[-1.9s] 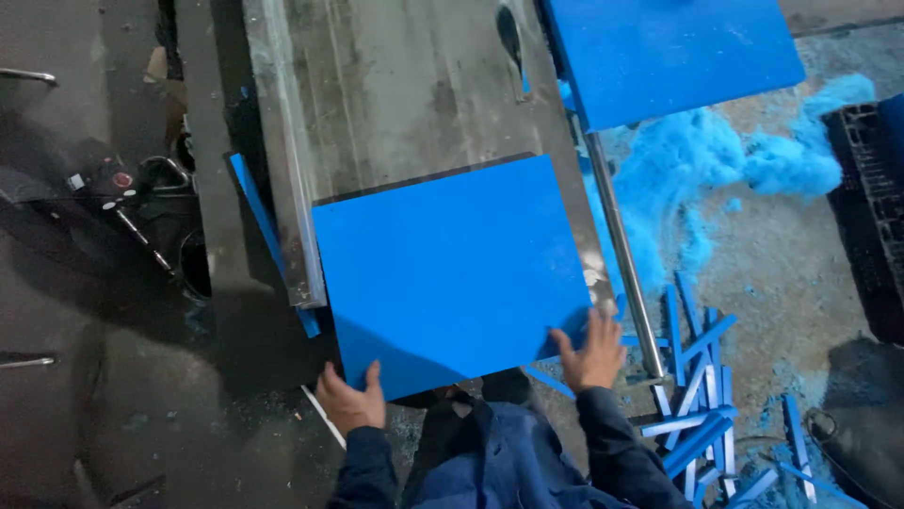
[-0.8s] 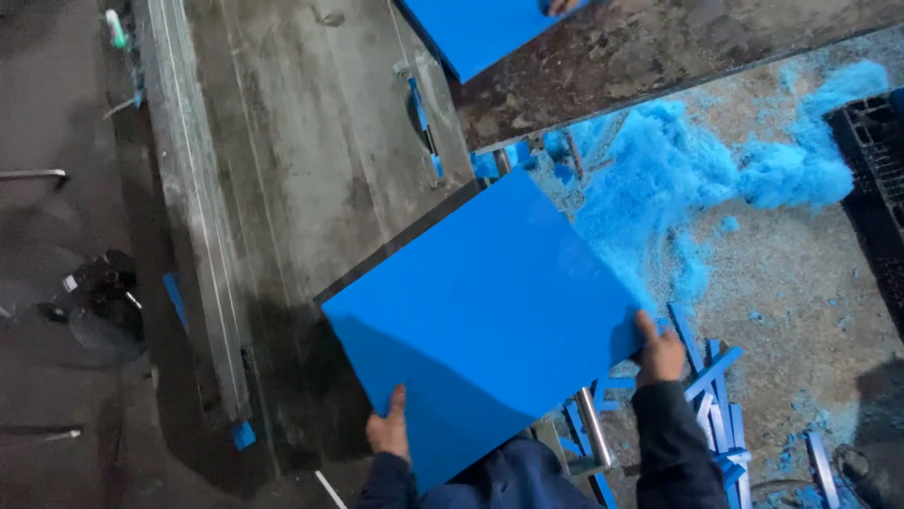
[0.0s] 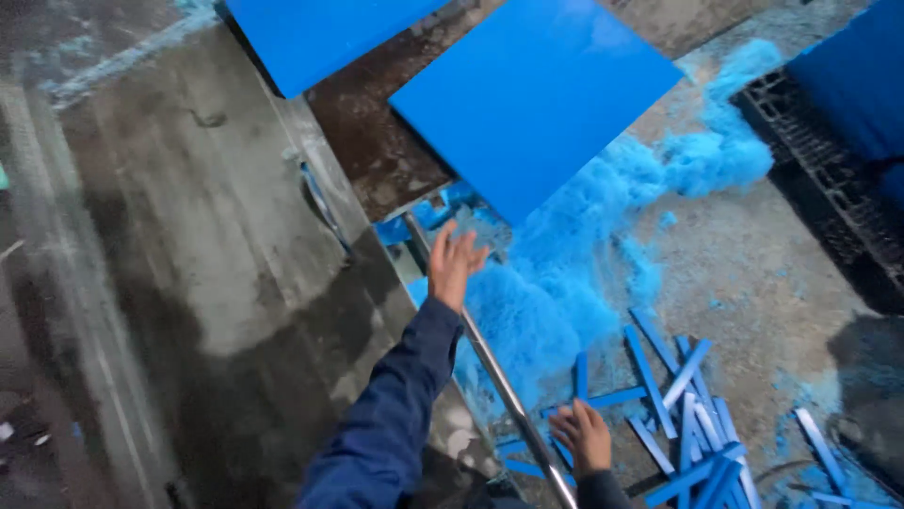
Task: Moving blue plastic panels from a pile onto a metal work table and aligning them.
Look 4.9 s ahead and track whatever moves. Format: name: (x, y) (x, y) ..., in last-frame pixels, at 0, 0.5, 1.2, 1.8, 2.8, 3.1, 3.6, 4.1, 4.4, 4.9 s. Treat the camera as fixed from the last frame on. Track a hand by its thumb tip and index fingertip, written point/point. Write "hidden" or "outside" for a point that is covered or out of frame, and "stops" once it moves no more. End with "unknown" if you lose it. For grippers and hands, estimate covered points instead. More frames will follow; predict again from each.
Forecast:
left hand: (463, 241)/(448, 223) (186, 461)/(152, 469) outside outside outside stops
right hand: (577, 400)/(571, 396) (521, 385)/(531, 373) (411, 448)/(429, 397) stops

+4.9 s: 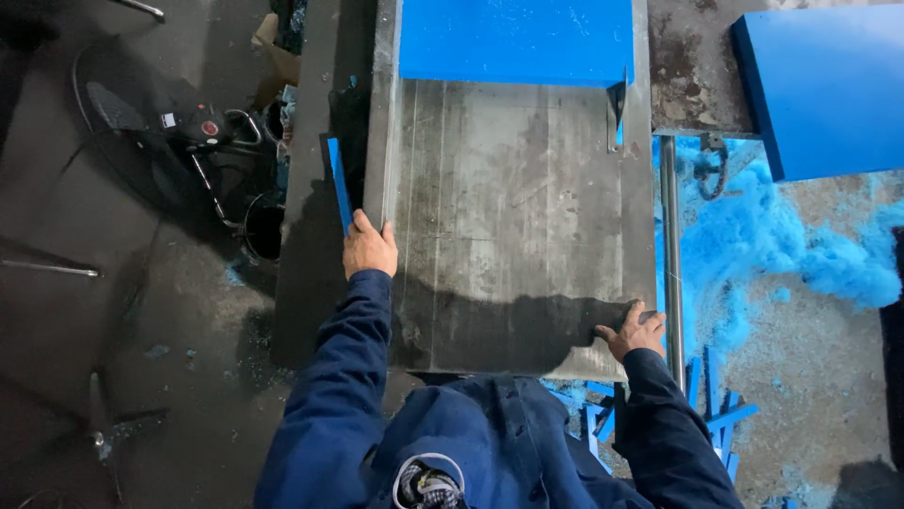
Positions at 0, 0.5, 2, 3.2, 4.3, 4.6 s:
blue plastic panel: (516, 37) (516, 37) outside (564, 3) (549, 275) (547, 274)
narrow blue plastic offcut strip: hidden hidden (651, 135) (651, 135) (645, 142) (696, 299)
left hand: (388, 224)/(353, 210) (392, 195)/(358, 179) (403, 168)/(372, 161) (481, 174)/(466, 141) (434, 329)/(382, 321) (418, 318)/(380, 312)
right hand: (597, 329)/(644, 302) (596, 327)/(627, 305) (521, 76)/(544, 54) (536, 142)/(559, 113) (667, 202)/(670, 210) (726, 356)/(730, 364)

